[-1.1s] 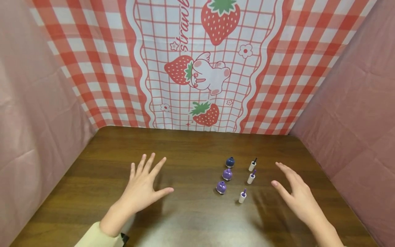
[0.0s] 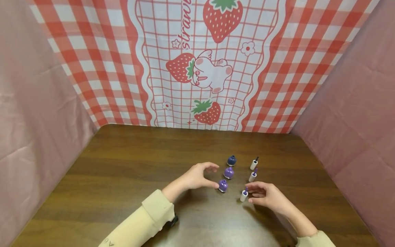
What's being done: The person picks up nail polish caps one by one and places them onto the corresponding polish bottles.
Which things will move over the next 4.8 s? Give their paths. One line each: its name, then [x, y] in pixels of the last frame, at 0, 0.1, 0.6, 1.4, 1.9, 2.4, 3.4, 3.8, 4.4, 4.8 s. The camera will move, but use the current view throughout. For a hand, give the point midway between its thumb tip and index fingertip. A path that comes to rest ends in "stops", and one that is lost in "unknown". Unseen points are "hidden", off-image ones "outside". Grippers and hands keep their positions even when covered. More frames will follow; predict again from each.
purple nail polish bottle: [223, 186] [223, 186] [223, 186] [218, 181] [210, 176] [202, 169] [191, 165] [193, 166] stops
white nail polish cap with purple brush: [244, 196] [244, 196] [243, 196] [241, 187] [239, 173] [235, 154] [223, 142] [223, 146] [224, 154] [223, 156]
left hand: [222, 176] [223, 177] [227, 184] [222, 181] [214, 175] [206, 169] [196, 165] [198, 165] [201, 166] [202, 167]
right hand: [250, 192] [248, 192] [244, 194] [242, 187] [241, 174] [237, 156] [226, 143] [225, 147] [223, 155] [221, 157]

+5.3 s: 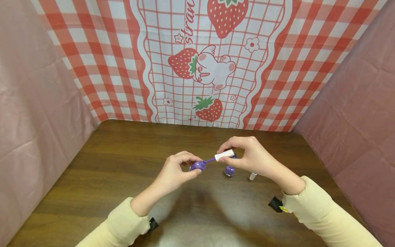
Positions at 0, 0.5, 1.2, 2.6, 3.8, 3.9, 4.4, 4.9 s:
purple nail polish bottle: [198, 167] [199, 168] [203, 169] [209, 170] stops
white nail polish cap with purple brush: [224, 155] [222, 157] [220, 160] [216, 159] [215, 155] [215, 155] [211, 153] [212, 156]
left hand: [205, 166] [207, 167] [210, 168] [214, 168] [215, 164] stops
right hand: [223, 156] [221, 158] [219, 161] [215, 162] [218, 159] [219, 158] [214, 150] [214, 151]

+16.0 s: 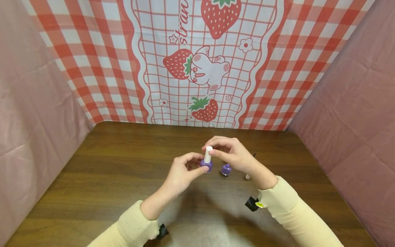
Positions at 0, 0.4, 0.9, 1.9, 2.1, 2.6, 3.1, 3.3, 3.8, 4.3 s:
purple nail polish bottle: [206, 165] [207, 166] [207, 166] [205, 162] [206, 162] [195, 154] [175, 143] [168, 140] [159, 136] [154, 135]
white nail polish cap with purple brush: [208, 154] [208, 154] [209, 154] [207, 150] [207, 151] [195, 144] [175, 136] [168, 133] [158, 130] [153, 128]
left hand: [211, 163] [211, 163] [211, 163] [210, 159] [210, 159] [199, 151] [179, 141] [172, 138] [163, 134] [158, 133]
right hand: [210, 151] [210, 151] [210, 152] [208, 147] [208, 147] [223, 140] [245, 141] [252, 145] [266, 155] [263, 163]

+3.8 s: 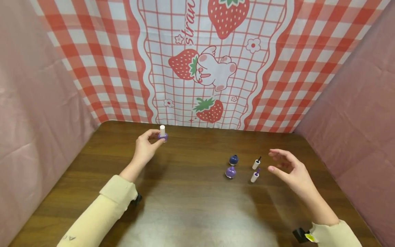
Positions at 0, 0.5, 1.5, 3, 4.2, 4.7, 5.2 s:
left hand: [167, 135] [162, 134] [164, 139] [164, 142] [202, 151] [219, 158] [229, 161]
right hand: [272, 159] [269, 167] [258, 175] stops

